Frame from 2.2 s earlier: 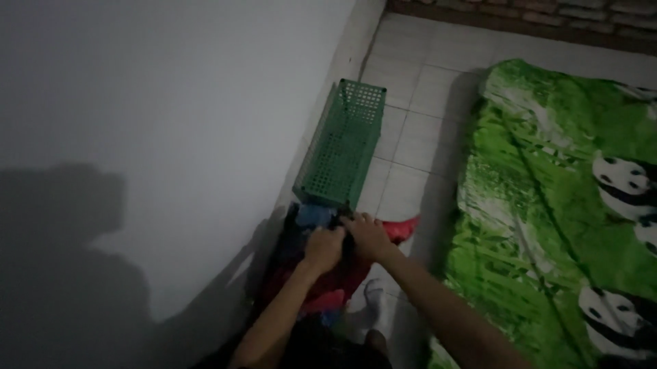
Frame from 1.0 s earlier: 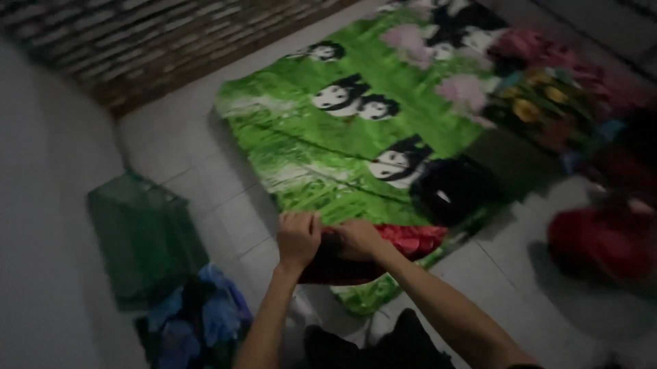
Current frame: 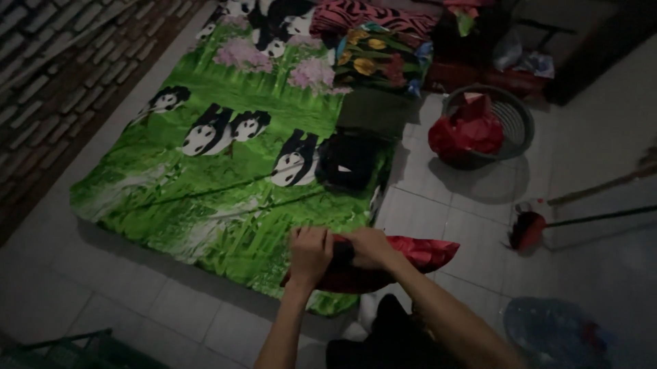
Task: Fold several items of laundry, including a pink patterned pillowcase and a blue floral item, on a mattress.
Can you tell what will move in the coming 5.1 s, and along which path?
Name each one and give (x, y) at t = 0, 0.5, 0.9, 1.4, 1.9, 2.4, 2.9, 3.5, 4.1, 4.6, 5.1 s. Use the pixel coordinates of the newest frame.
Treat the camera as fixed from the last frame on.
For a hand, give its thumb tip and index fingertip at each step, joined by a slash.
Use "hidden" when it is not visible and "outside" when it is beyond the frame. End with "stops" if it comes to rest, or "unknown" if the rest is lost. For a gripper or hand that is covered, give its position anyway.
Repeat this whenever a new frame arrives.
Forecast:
red and black striped pillowcase: (368, 266) (404, 259) (451, 238) (508, 198) (492, 151) (446, 95) (401, 41) outside (378, 33) stops
left hand: (331, 232)/(327, 230) (382, 214)/(378, 214) (440, 184)/(436, 185) (495, 144)/(490, 145) (490, 81)/(485, 83) (444, 27)/(441, 18) (401, 10)/outside outside outside (375, 29)/(365, 22) (354, 70)/(343, 70)
right hand: (355, 257)/(336, 234) (390, 245)/(381, 225) (439, 226)/(426, 204) (488, 185)/(480, 167) (479, 132)/(475, 119) (443, 76)/(437, 66) (415, 20)/(417, 16) outside (402, 23)/(401, 20) (384, 39)/(377, 35) (376, 80)/(364, 79)

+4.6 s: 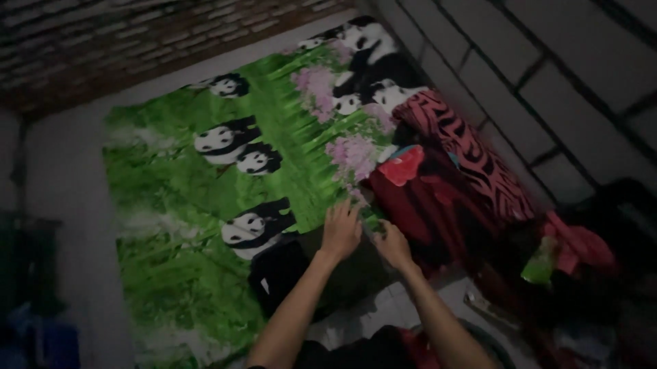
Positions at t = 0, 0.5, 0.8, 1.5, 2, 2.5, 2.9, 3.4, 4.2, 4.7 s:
left hand: (357, 224)/(357, 206) (282, 251)/(274, 239) (214, 316)/(200, 304) outside outside outside outside outside outside outside
right hand: (376, 234)/(381, 219) (328, 264)/(327, 247) (259, 303)/(254, 285) outside outside outside outside outside outside outside

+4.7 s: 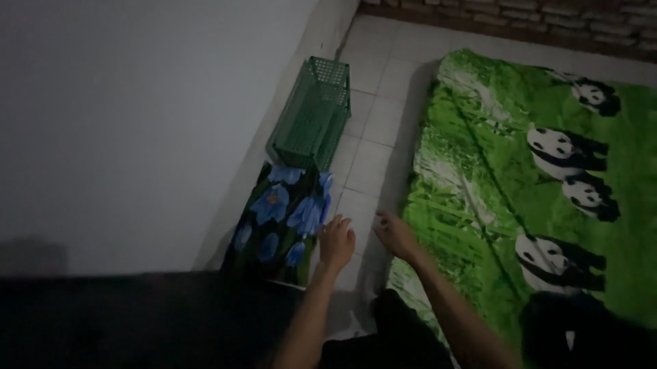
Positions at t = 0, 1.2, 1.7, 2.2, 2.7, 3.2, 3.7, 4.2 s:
blue floral pillowcase: (279, 223) (279, 223) (279, 223) (275, 216) (273, 217) (283, 206) (309, 186) (393, 184)
left hand: (350, 230)/(349, 220) (342, 166)/(343, 162) (317, 169)/(316, 169) (320, 181)/(317, 167) (315, 183)/(313, 170) (298, 187)/(297, 188) (332, 180)/(333, 178) (399, 185)/(403, 184)
right hand: (375, 227)/(378, 211) (373, 156)/(376, 146) (353, 129)/(356, 120) (342, 137)/(341, 126) (333, 144)/(332, 133) (316, 161)/(314, 145) (335, 172)/(335, 147) (408, 186)/(431, 157)

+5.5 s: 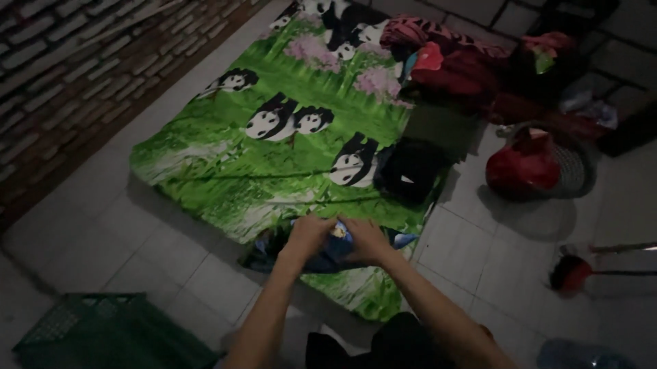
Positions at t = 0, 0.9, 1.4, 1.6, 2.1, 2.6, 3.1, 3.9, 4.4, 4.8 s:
blue floral pillowcase: (331, 249) (480, 213) (534, 206) (541, 201) (531, 159) (521, 114) (525, 79) (511, 23) outside (507, 20)
left hand: (327, 228)/(334, 225) (461, 193)/(472, 183) (518, 182)/(526, 173) (528, 174)/(538, 169) (520, 132)/(531, 131) (529, 87)/(521, 78) (528, 51)/(522, 29) (513, 27)/(511, 6) outside outside
right hand: (347, 260)/(340, 217) (484, 212)/(470, 195) (547, 204)/(540, 185) (561, 200)/(553, 179) (552, 151)/(548, 141) (529, 108)/(527, 105) (528, 71)/(522, 68) (531, 18)/(530, 23) outside/(530, 2) (524, 28)/(518, 41)

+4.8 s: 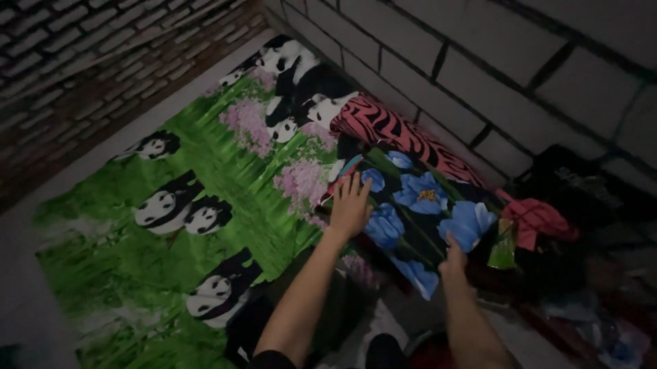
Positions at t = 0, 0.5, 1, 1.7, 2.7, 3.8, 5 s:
blue floral pillowcase: (416, 213) (418, 215) (407, 209) (401, 208) (355, 225) stops
left hand: (371, 208)/(368, 179) (362, 209)/(360, 181) (361, 223)/(359, 199) (367, 217)/(368, 192) (324, 262)/(312, 240) outside outside
right hand: (448, 229)/(448, 236) (458, 239)/(458, 247) (437, 212)/(432, 210) (435, 229)/(434, 232) (361, 256)/(363, 232) outside/(260, 346) (220, 358)/(217, 330)

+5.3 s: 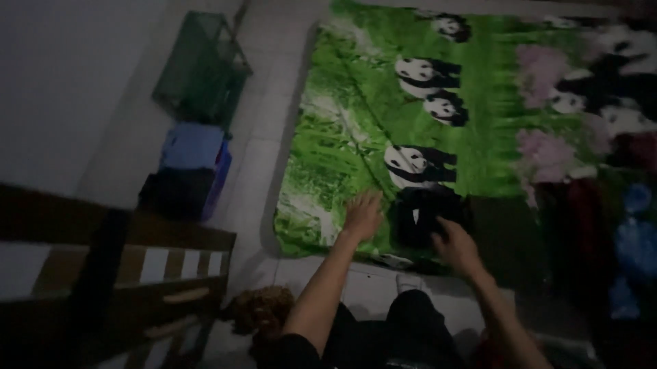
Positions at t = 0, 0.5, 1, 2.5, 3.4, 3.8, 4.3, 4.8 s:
left hand: (383, 213)/(380, 192) (408, 189)/(416, 164) (416, 202)/(429, 179) (359, 239)/(366, 216) (345, 230)/(351, 219) (336, 238)/(341, 227) (345, 240)/(349, 230) (366, 242)/(372, 231)
right hand: (435, 237)/(440, 219) (324, 330)/(314, 319) (299, 350)/(292, 322) (401, 281)/(417, 260) (407, 260)/(419, 245) (410, 253)/(426, 242) (403, 251)/(419, 245) (423, 250)/(436, 261)

